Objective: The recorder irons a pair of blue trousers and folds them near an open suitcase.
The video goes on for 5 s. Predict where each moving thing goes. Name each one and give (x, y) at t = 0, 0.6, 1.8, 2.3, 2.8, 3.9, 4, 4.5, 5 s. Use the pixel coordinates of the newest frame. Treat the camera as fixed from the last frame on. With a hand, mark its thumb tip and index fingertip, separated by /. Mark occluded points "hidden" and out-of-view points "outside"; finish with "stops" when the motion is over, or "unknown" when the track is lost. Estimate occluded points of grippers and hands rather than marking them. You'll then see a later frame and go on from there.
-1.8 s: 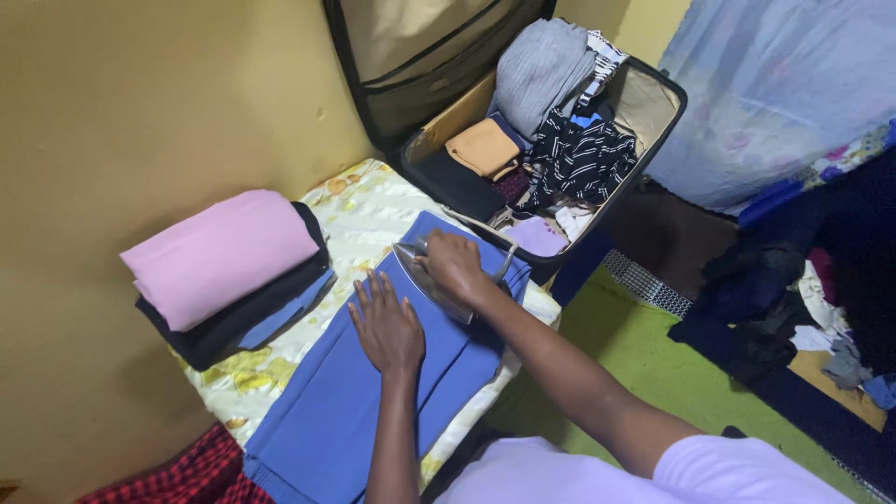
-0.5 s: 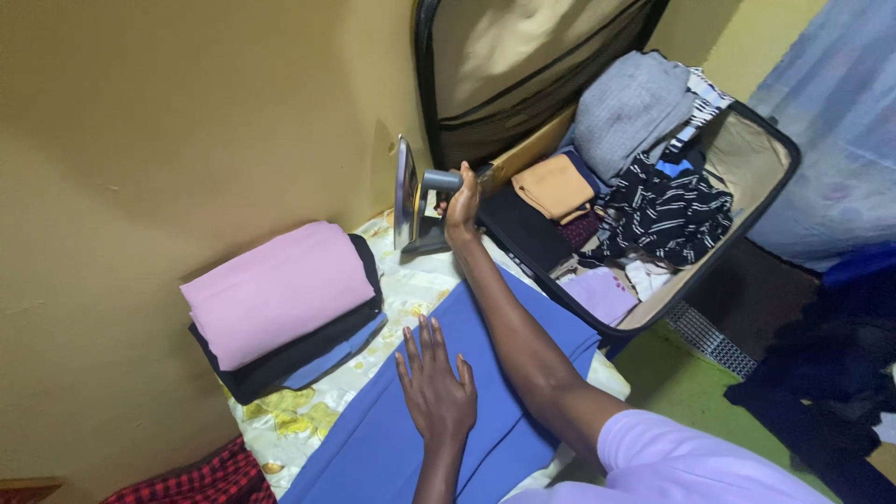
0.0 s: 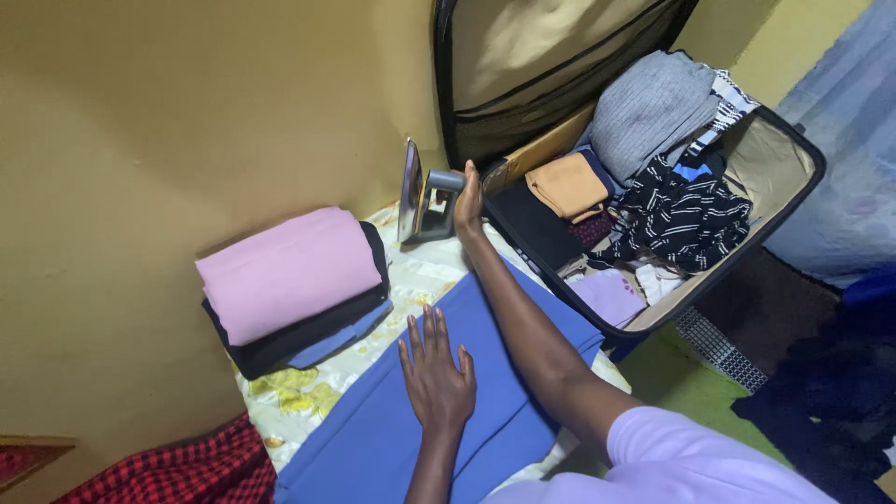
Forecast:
blue trousers: (437, 395) (437, 395) (429, 416) (462, 383) (444, 398) (440, 401) (438, 401) (462, 342) (464, 344)
left hand: (459, 347)/(434, 309) (461, 363)/(443, 321) (481, 382)/(441, 357) (540, 345)/(498, 317) (396, 362)/(430, 334) (376, 417)/(352, 424) (374, 418)/(350, 426) (405, 354)/(384, 359) (407, 364)/(374, 368)
right hand: (475, 163)/(447, 172) (445, 338)/(442, 317) (522, 309)/(535, 287) (549, 263)/(540, 262) (451, 382)/(435, 341) (467, 335)/(483, 310) (459, 343)/(475, 325) (483, 290)/(497, 277) (455, 344)/(467, 293)

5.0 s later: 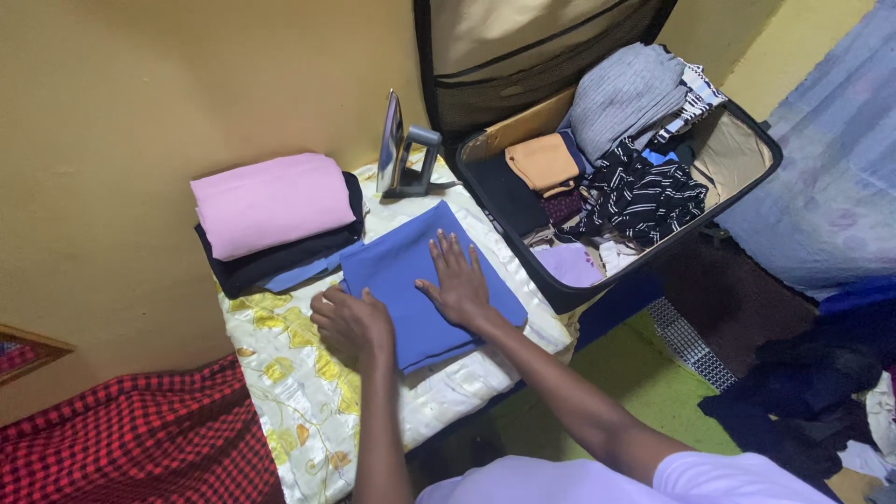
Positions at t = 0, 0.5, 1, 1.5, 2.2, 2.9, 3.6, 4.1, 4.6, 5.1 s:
left hand: (368, 293)/(337, 293) (407, 278)/(378, 256) (409, 279)/(368, 259) (409, 281)/(367, 259) (390, 300)/(329, 296) (425, 363)/(418, 354) (400, 311)/(381, 298) (383, 304)/(357, 312) (388, 312)/(338, 305) (421, 279)/(389, 256)
right hand: (416, 283)/(432, 239) (407, 278)/(402, 242) (429, 231)/(445, 197) (444, 277)/(455, 241) (468, 276)/(483, 248) (436, 243)/(435, 225) (468, 273)/(500, 238) (399, 307)/(413, 255) (417, 266)/(445, 229) (426, 260)/(446, 226)

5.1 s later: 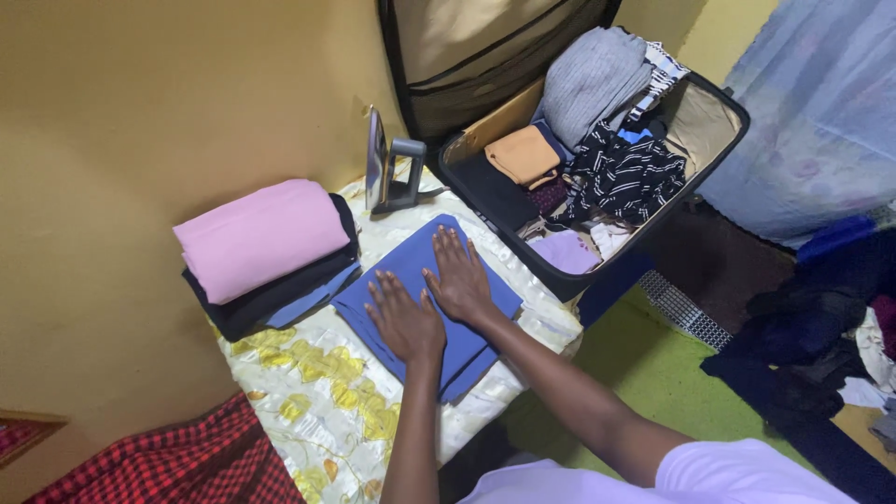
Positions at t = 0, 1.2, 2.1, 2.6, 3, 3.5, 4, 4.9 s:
blue trousers: (427, 305) (429, 314) (429, 314) (428, 319) (425, 316) (357, 334) (410, 323) (407, 325)
gray clothes iron: (392, 169) (417, 172) (468, 269) (493, 260) (494, 222) (512, 203) (487, 223) (458, 276)
left hand: (423, 290)/(387, 272) (427, 294)/(383, 277) (427, 294)/(381, 278) (386, 326)/(329, 348) (396, 322)/(381, 314) (423, 285)/(347, 249) (474, 282)/(432, 268) (421, 306)/(368, 296)
right hand: (425, 271)/(439, 234) (421, 151)/(423, 144) (447, 245)/(471, 239) (475, 227)/(490, 225) (490, 188)/(492, 187) (515, 170)/(514, 175) (486, 191)/(488, 188) (438, 255)/(458, 244)

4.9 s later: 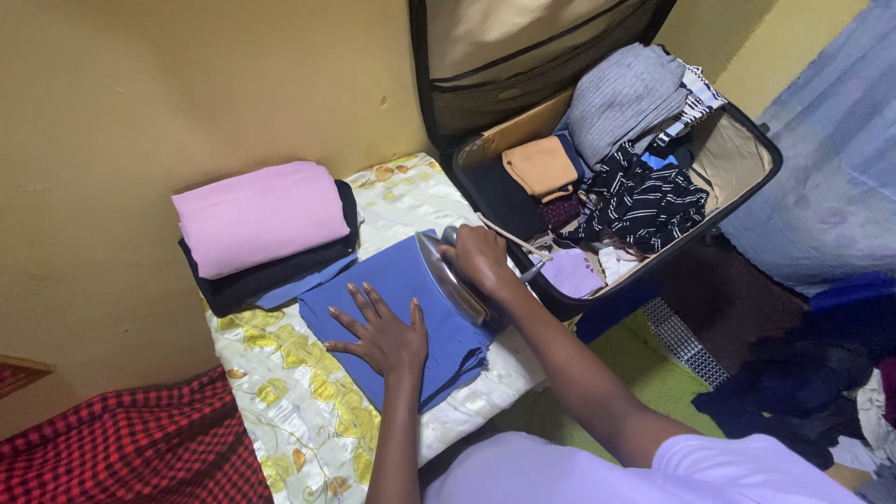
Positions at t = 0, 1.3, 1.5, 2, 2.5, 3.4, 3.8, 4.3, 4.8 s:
blue trousers: (398, 319) (453, 279) (431, 282) (436, 299) (425, 302) (442, 308) (434, 302) stops
gray clothes iron: (456, 276) (520, 172) (496, 177) (457, 226) (419, 274) (394, 214) (378, 126) (371, 127) (383, 149)
left hand: (414, 302)/(362, 285) (416, 274)/(424, 255) (397, 310)/(398, 292) (422, 331)/(418, 322) (367, 324)/(359, 319) (375, 319)/(363, 320) (377, 315)/(373, 316) (376, 316)/(370, 316) (382, 328)/(368, 321)
right hand: (438, 253)/(461, 244) (519, 123)/(532, 129) (495, 130)/(510, 129) (452, 185)/(473, 175) (404, 255)/(425, 246) (403, 195)/(423, 180) (400, 130)/(408, 127) (390, 170)/(417, 144) (404, 199)/(442, 157)

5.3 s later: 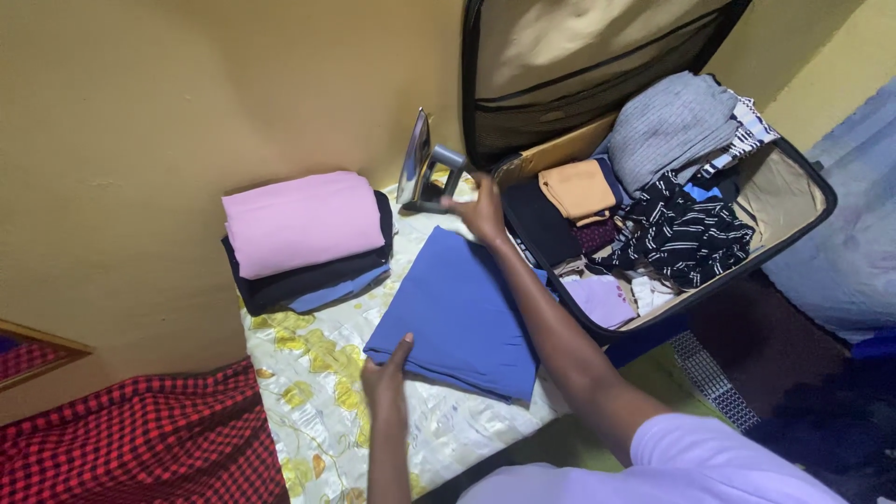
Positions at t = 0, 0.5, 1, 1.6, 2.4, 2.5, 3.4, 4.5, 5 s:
blue trousers: (454, 316) (456, 310) (414, 274) (431, 285) (442, 292) (433, 290) (452, 289) (425, 265) (426, 270)
left hand: (414, 342)/(399, 335) (421, 333)/(397, 322) (338, 278)/(347, 288) (355, 269)/(352, 276) (391, 305)/(399, 282) (375, 295)/(396, 274) (473, 275)/(450, 242) (393, 291)/(369, 268) (385, 311)/(371, 275)
right hand: (441, 202)/(475, 175) (460, 263)/(465, 253) (505, 206)/(488, 199) (524, 212)/(512, 212) (498, 193)/(486, 203) (484, 194)/(479, 206) (500, 262)/(480, 246) (474, 243)/(471, 226) (505, 252)/(484, 225)

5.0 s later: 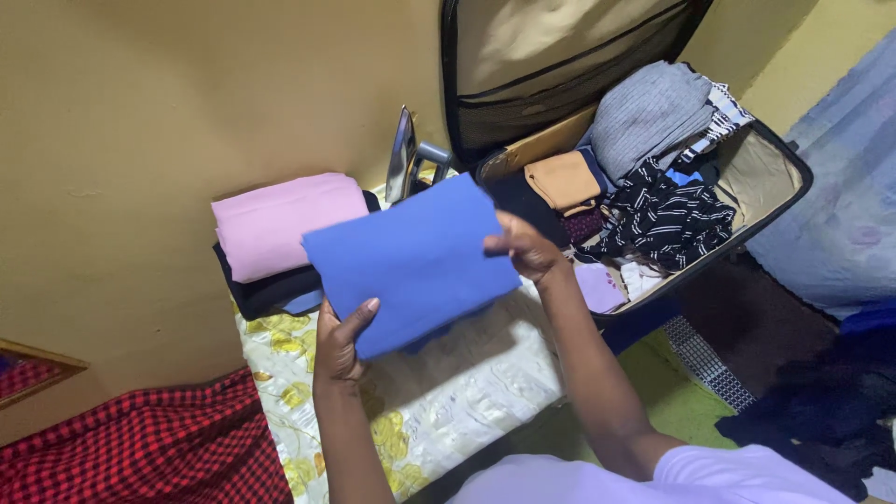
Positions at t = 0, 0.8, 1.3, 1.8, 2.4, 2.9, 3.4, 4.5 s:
blue trousers: (413, 263) (418, 250) (444, 300) (437, 291) (413, 294) (433, 298) (440, 289) (440, 290)
left hand: (375, 304)/(359, 271) (375, 311)/(363, 290) (359, 302)/(369, 291) (346, 294)/(374, 294) (343, 306)/(355, 286) (386, 316)/(386, 307) (380, 300)/(363, 312) (415, 287)/(387, 268)
right hand: (488, 241)/(467, 218) (484, 256)/(475, 228) (488, 235)/(489, 245) (484, 241)/(471, 238) (473, 282)/(457, 273) (483, 271)/(481, 261) (398, 313)/(401, 276) (460, 260)/(471, 231)

